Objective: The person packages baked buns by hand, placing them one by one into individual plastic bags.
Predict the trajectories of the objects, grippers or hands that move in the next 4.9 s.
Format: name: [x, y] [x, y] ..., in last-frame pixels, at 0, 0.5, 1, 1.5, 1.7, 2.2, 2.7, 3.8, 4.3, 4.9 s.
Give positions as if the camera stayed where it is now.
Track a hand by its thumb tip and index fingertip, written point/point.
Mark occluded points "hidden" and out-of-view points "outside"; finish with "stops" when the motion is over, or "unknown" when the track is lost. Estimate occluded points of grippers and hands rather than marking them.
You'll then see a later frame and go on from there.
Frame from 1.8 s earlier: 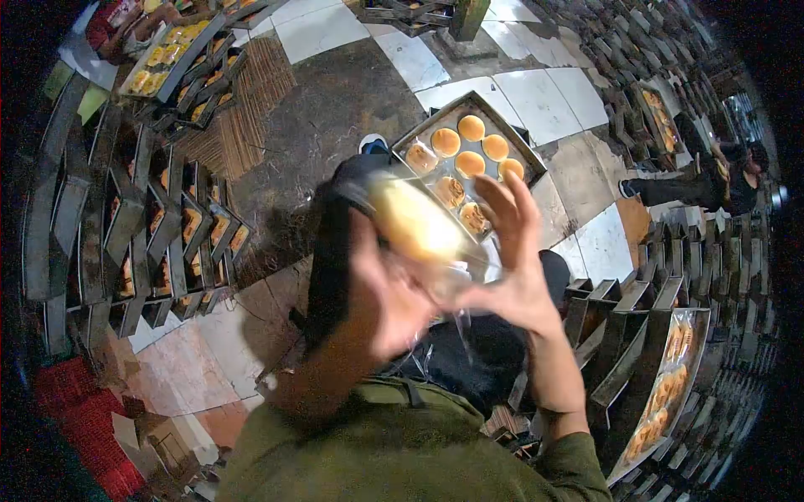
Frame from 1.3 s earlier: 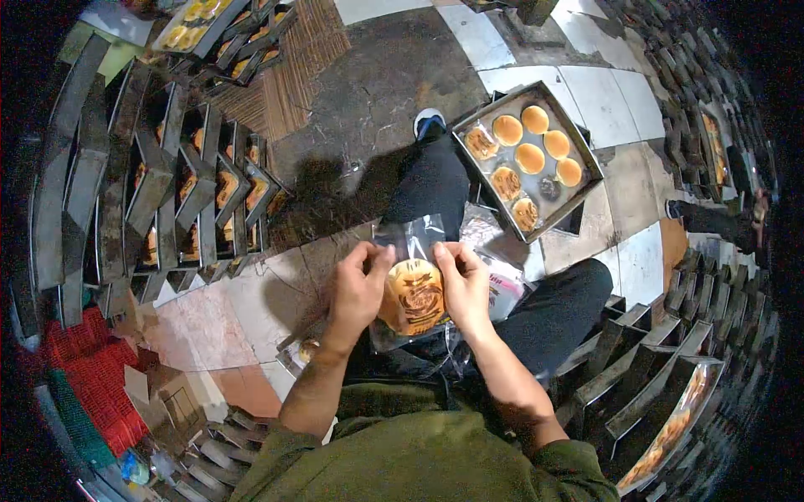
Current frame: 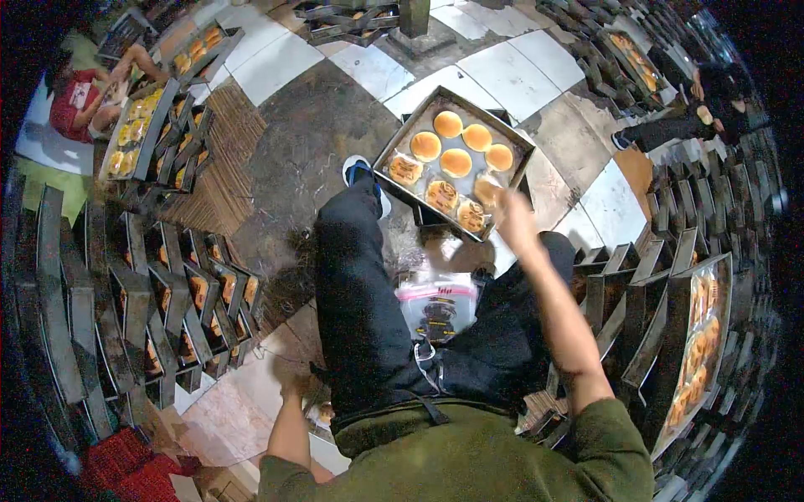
round golden bun: [456, 162] [456, 162] [456, 162] [456, 162] [452, 161] [475, 154] [452, 233] [339, 200] [369, 207] [393, 324]
clear printed plastic bag: hidden [423, 304] [430, 236] [381, 177] [384, 170] [423, 205] [436, 242] [340, 207] [367, 221] [390, 314]
left hand: [273, 360]/[291, 345] [306, 213]/[297, 191] [411, 246]/[412, 244] [355, 157]/[359, 164] [358, 147]/[363, 152] [403, 169]/[403, 169] [455, 282]/[429, 235] [253, 191]/[323, 153] [291, 188]/[337, 158] [332, 334]/[321, 324]
right hand: [490, 209]/[498, 200] [430, 308]/[429, 284] [449, 169]/[452, 175] [456, 133]/[467, 144] [447, 155]/[467, 154] [492, 119]/[479, 130] [481, 374]/[494, 248] [474, 418]/[467, 402] [464, 387]/[474, 363] [391, 287]/[391, 287]

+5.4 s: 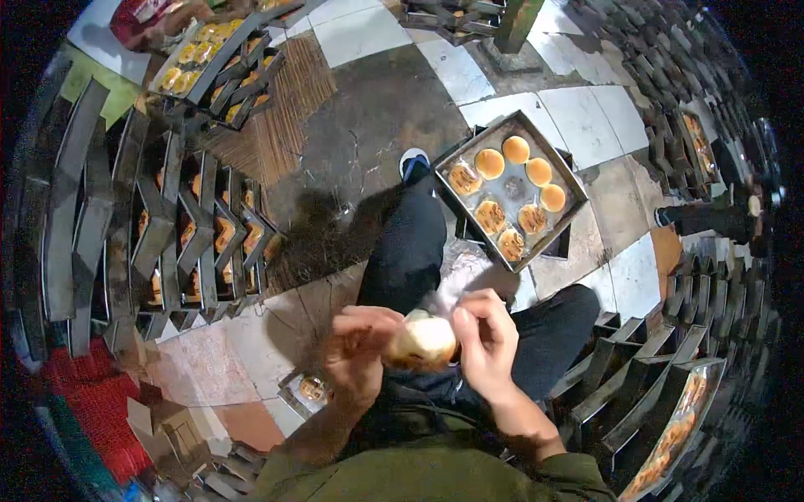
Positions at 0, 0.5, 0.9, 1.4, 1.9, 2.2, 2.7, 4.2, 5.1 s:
round golden bun: [421, 341] [400, 305] [516, 197] [527, 211] [527, 211] [515, 205] [519, 194] stops
round golden bun: [489, 163] [489, 163] [489, 163] [489, 163] [489, 163] [489, 163] [483, 166] [452, 254] [383, 184]
clear printed plastic bag: [421, 336] [402, 308] [516, 197] [527, 211] [527, 211] [515, 205] [519, 194] stops
clear printed plastic bag: hidden hidden hidden [435, 317] [453, 295] [442, 219] [424, 240] [435, 238] [386, 194]
left hand: [391, 320]/[382, 314] [361, 310]/[370, 326] [293, 286]/[292, 278] [380, 266]/[355, 230] [448, 255]/[447, 257] [442, 147]/[441, 156] [428, 131]/[425, 147] [460, 263]/[472, 238] [377, 212]/[425, 199]
right hand: [451, 304]/[454, 303] [442, 331]/[448, 318] [538, 205]/[560, 186] [462, 338]/[464, 331] [533, 221]/[539, 235] [510, 210]/[524, 189] [486, 149]/[499, 159] [456, 372]/[513, 297] [478, 428]/[486, 402]

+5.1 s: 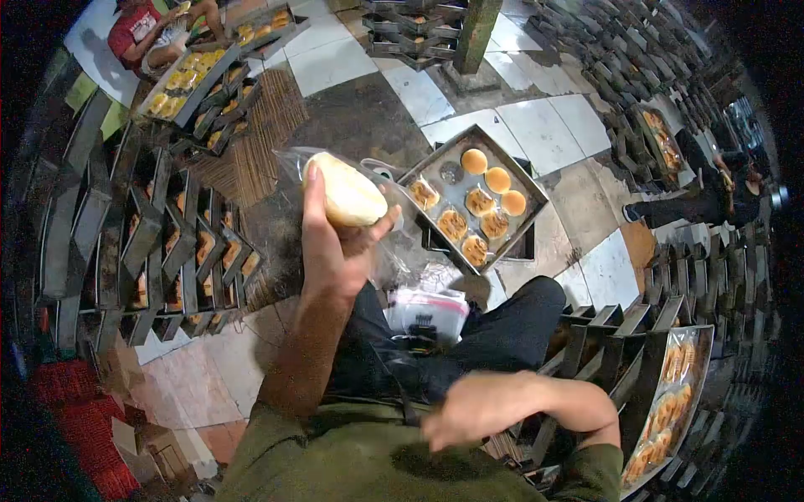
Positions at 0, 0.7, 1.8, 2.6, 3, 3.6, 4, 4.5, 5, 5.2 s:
round golden bun: [344, 191] [384, 339] [449, 174] stops
round golden bun: [474, 162] [474, 162] [474, 162] [474, 162] [474, 162] [474, 162] [465, 154] [476, 192] [524, 245] [432, 242]
clear printed plastic bag: [352, 207] [387, 336] [449, 174] stops
clear printed plastic bag: hidden hidden hidden [417, 304] [420, 265] [428, 137] [435, 134] [442, 185] [524, 241] [429, 245]
left hand: [319, 177]/[360, 174] [335, 279]/[330, 284] [293, 274]/[307, 263] [420, 286]/[411, 257] [425, 255]/[424, 236] [398, 152]/[395, 158] [399, 150]/[400, 155] [435, 168]/[425, 153] [491, 349]/[489, 227] [428, 268]/[420, 185]
right hand: [432, 387]/[437, 361] [377, 282]/[379, 282] [464, 199]/[482, 195] [420, 313]/[430, 303] [452, 244]/[450, 234] [483, 130]/[487, 135] [461, 154]/[479, 155] [481, 176]/[485, 174] [460, 405]/[477, 267] [441, 416]/[475, 267]

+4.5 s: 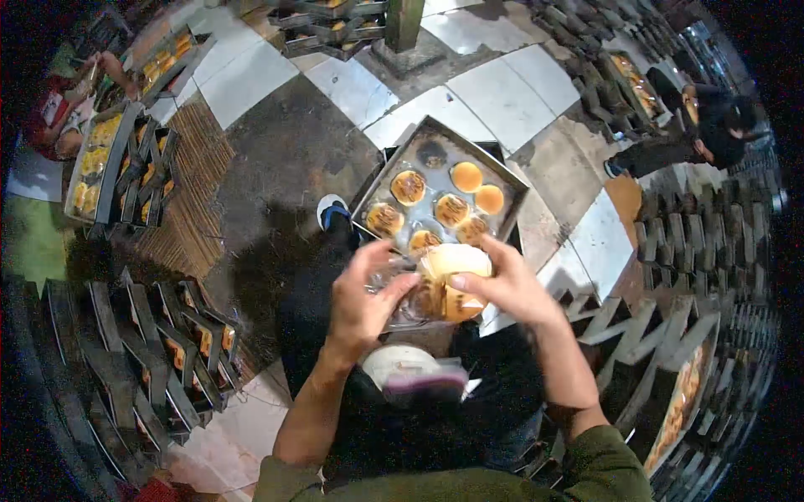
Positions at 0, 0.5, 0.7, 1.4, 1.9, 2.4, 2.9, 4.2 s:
round golden bun: [455, 281] [522, 379] [417, 398] [328, 326] [468, 309] [383, 387] [360, 365] [440, 155]
clear printed plastic bag: [408, 291] [507, 288] [412, 305] [356, 276] [467, 263] [388, 357] [361, 357] [440, 155]
left hand: [392, 270]/[373, 246] outside/[483, 477] outside/[383, 457] [215, 492]/[277, 466] [373, 469]/[439, 449] [310, 440]/[308, 441] [313, 429]/[312, 433] [380, 396]/[369, 379]
right hand: [461, 271]/[463, 248] outside/[470, 495] outside outside outside/[479, 437] [354, 432]/[353, 432] [392, 406]/[401, 413] [416, 422]/[416, 412]

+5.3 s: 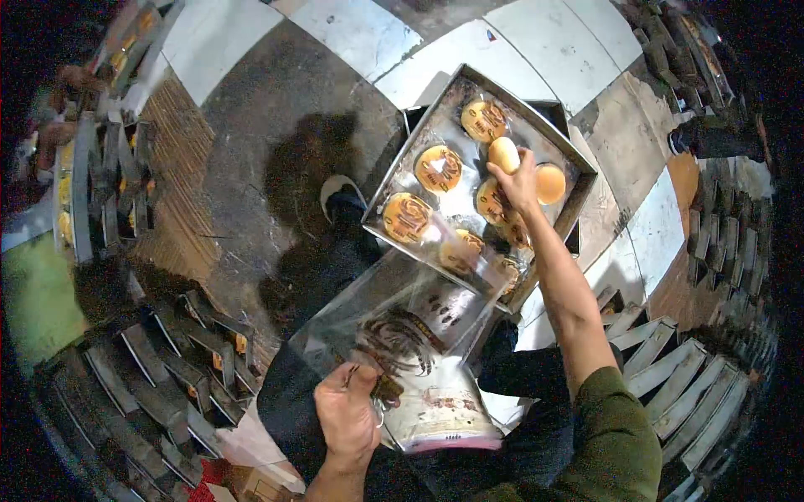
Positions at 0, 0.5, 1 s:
round golden bun: [504, 156] [532, 454] outside
clear printed plastic bag: [402, 329] [423, 489] hidden
left hand: [367, 369]/[378, 366] [444, 499]/[436, 474] unknown
right hand: [498, 159]/[523, 149] outside/[573, 479] unknown

